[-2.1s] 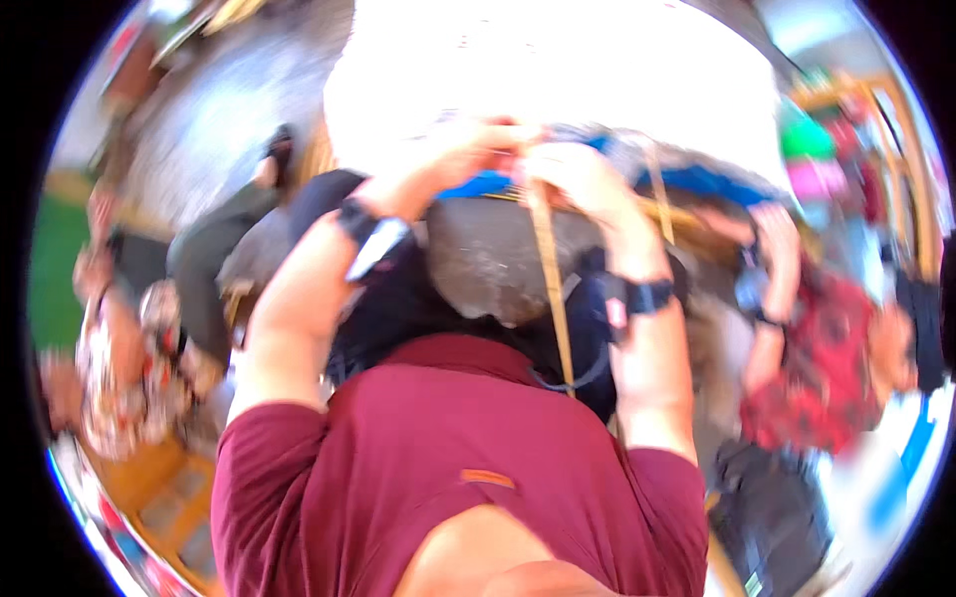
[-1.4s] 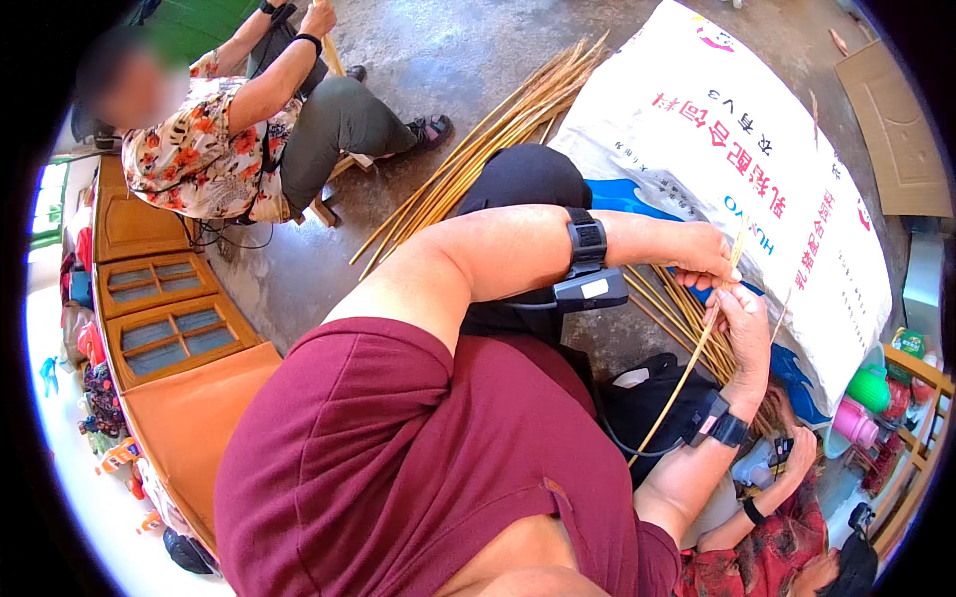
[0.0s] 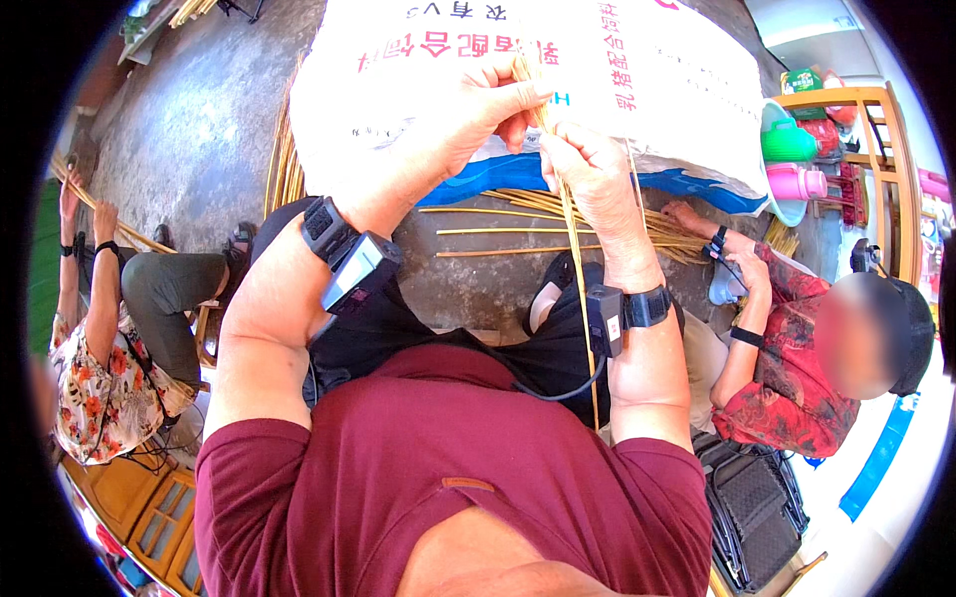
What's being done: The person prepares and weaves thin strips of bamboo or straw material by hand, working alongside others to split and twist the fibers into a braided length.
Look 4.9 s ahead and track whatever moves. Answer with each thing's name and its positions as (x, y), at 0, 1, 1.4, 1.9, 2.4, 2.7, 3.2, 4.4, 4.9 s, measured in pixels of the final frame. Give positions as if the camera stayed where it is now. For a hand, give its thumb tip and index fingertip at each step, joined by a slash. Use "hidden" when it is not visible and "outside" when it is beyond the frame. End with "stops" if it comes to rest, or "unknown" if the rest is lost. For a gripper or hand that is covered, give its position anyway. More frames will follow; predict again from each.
long straw stalk with frayed tip: (574, 243) (577, 257) (585, 264) (581, 266) (581, 284) (585, 289) (573, 293) (581, 279) (547, 275)
left hand: (546, 84)/(550, 97) (551, 137)/(560, 144) (564, 152)/(557, 172) (553, 131)/(551, 133) (547, 146)/(547, 151) (540, 144)/(543, 150) (548, 162)/(553, 170) (483, 103)/(495, 112) (511, 119)/(513, 133)
right hand: (546, 140)/(544, 164) (568, 128)/(561, 138) (567, 134)/(562, 132) (560, 144)/(555, 146) (572, 146)/(569, 152) (582, 138)/(573, 136) (576, 140)/(559, 152) (560, 186)/(551, 210) (530, 210)/(523, 234)

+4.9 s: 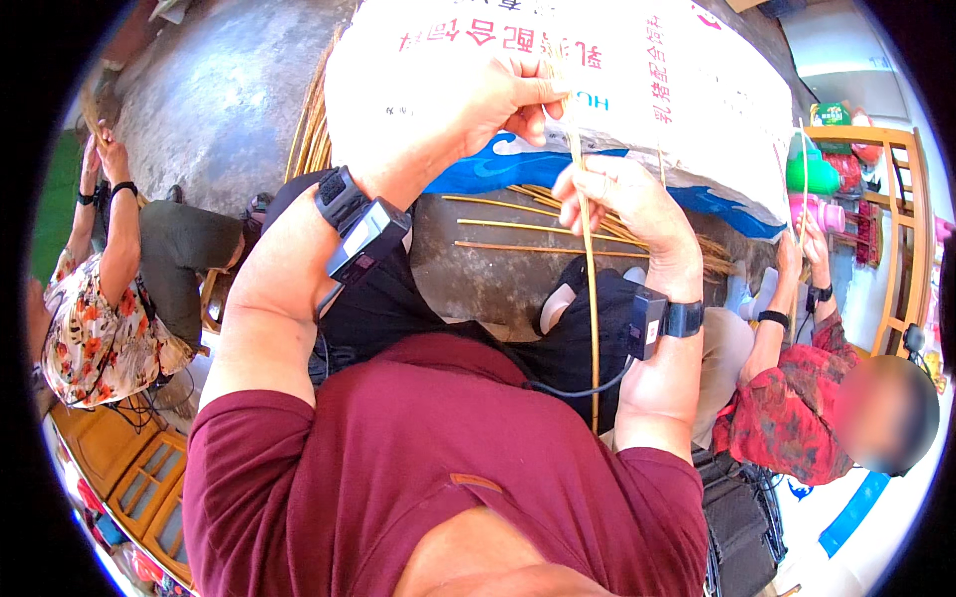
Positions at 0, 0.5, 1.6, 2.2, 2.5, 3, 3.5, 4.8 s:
long straw stalk with frayed tip: (587, 242) (608, 253) (593, 253) (598, 254) (599, 252) (600, 246) (603, 241) (621, 239)
left hand: (569, 84)/(568, 99) (593, 127)/(590, 141) (589, 126)/(595, 134) (598, 140)/(600, 148) (599, 134)/(605, 141) (596, 137)/(597, 144) (603, 121)/(611, 132) (595, 123)/(600, 127)
right hand: (578, 173)/(567, 199) (597, 146)/(584, 171) (629, 129)/(622, 120) (606, 136)/(612, 133) (616, 129)/(622, 121) (601, 133)/(606, 129) (626, 118)/(636, 113) (595, 153)/(587, 164)

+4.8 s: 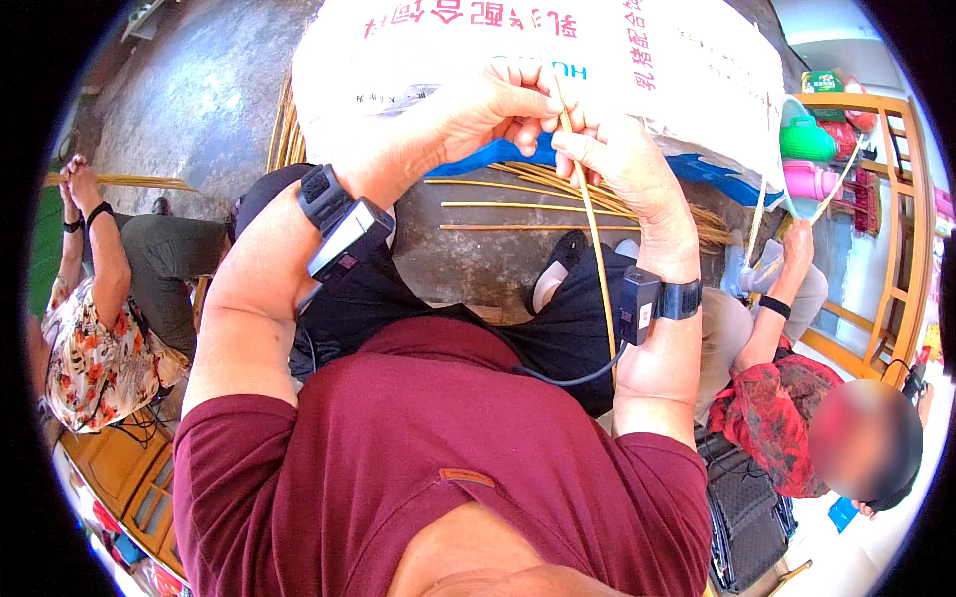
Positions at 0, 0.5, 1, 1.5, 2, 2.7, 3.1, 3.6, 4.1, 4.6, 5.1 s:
long straw stalk with frayed tip: (593, 231) (576, 216) (566, 220) (596, 257) (568, 266) (590, 294) (589, 316) (592, 298) (584, 315) (572, 275) (677, 328)
left hand: (559, 102)/(566, 105) outside (509, 78)/(524, 81) (579, 109)/(591, 113) (559, 123)/(556, 129) (589, 156)/(589, 161) (585, 205)/(589, 203) (460, 48)/(467, 45) (566, 235)/(588, 216) (499, 112)/(503, 109) (460, 91)/(472, 82)
right hand: (560, 136)/(554, 148) (551, 164)/(553, 181) (551, 160)/(537, 180) (584, 156)/(570, 179) (702, 310)/(646, 311) (586, 304)/(593, 312) (577, 240)/(572, 252) (581, 264)/(581, 287) (576, 260)/(569, 285) (560, 243)/(562, 265) (681, 279)/(671, 291)

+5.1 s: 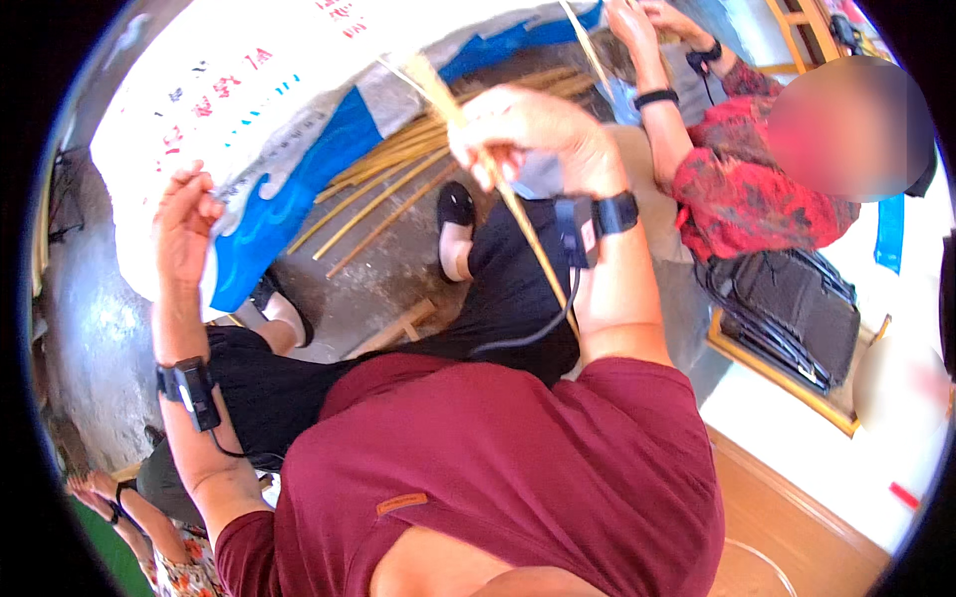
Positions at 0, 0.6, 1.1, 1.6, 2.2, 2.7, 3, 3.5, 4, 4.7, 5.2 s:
long straw stalk with frayed tip: (505, 191) (455, 226) (348, 249) (289, 191) (279, 243) (333, 276) (348, 279) (309, 297) (297, 288) (287, 259) (286, 250)
left hand: (193, 182)/(197, 167) (286, 169)/(298, 137) (271, 183)/(277, 181) (213, 168)/(220, 157) (220, 196)/(225, 194) (195, 173)/(215, 164) (206, 164)/(240, 144) (179, 198)/(191, 187) (89, 221)/(89, 221) (181, 207)/(188, 207) (172, 213)/(174, 187)
right hand: (460, 146)/(468, 165) (435, 218)/(433, 222) (289, 208)/(300, 221) (233, 153)/(251, 182) (226, 202)/(246, 230) (270, 205)/(289, 242) (266, 184)/(279, 229) (188, 194)/(200, 236) (184, 192)/(205, 228) (194, 205)/(218, 231) (188, 196)/(212, 228)

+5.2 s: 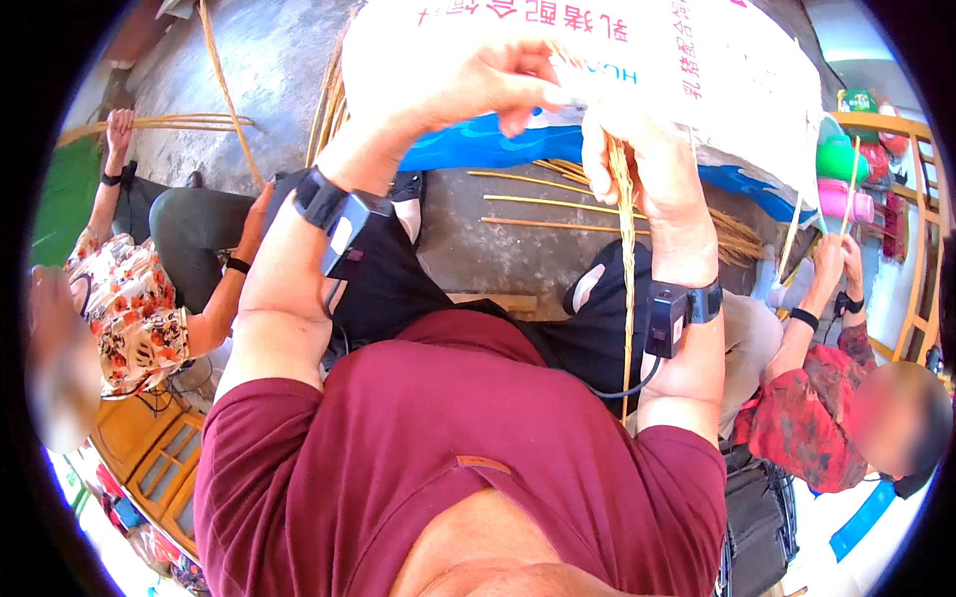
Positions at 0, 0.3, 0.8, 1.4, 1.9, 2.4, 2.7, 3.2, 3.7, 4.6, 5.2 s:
long straw stalk with frayed tip: (626, 224) (600, 225) (615, 248) (623, 254) (627, 241) (655, 225) (658, 226) (643, 236) (635, 223) (586, 227) (581, 228)
left hand: (546, 80)/(560, 65) (564, 107)/(590, 87) (538, 92)/(546, 89) (584, 115)/(569, 129) (570, 107)/(562, 121) (566, 73)/(567, 79) (595, 74)/(600, 77) (613, 76)/(618, 84) (623, 87)/(626, 99) (575, 82)/(583, 98) (580, 90)/(583, 106)
right hand: (611, 105)/(593, 143) (579, 110)/(566, 139) (578, 112)/(572, 149) (595, 121)/(579, 132) (596, 138)/(596, 160) (643, 113)/(629, 150) (642, 101)/(622, 129) (623, 101)/(608, 120) (642, 64)/(629, 66) (604, 80)/(599, 85) (596, 96)/(593, 88)

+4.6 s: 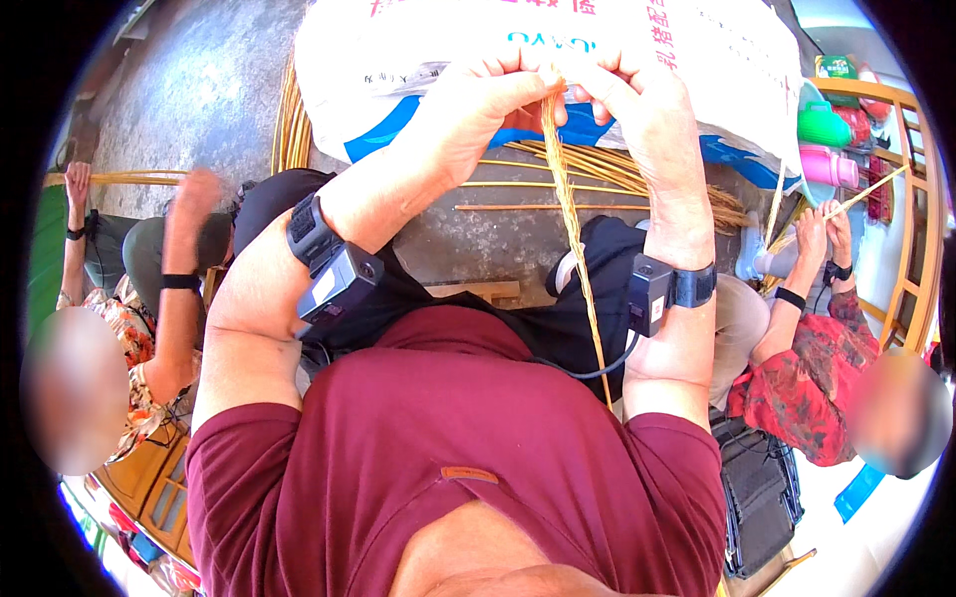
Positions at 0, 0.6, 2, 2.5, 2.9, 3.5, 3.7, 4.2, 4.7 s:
long straw stalk with frayed tip: (574, 236) (568, 238) (562, 264) (564, 254) (560, 253) (560, 232) (560, 230) (562, 228) (552, 250)
left hand: (554, 74)/(564, 91) (561, 83)/(564, 101) (553, 91)/(556, 108) (561, 82)/(563, 99) (553, 87)/(555, 106) (554, 73)/(554, 86) (560, 73)/(555, 89) (546, 64)/(548, 78) (552, 85)/(548, 105)
right hand: (587, 69)/(580, 74) (578, 88)/(574, 78) (568, 99)/(571, 91) (574, 89)/(580, 79) (611, 68)/(611, 62) (571, 77)/(566, 64) (568, 79)/(568, 68) (597, 59)/(598, 52) (582, 75)/(569, 69)

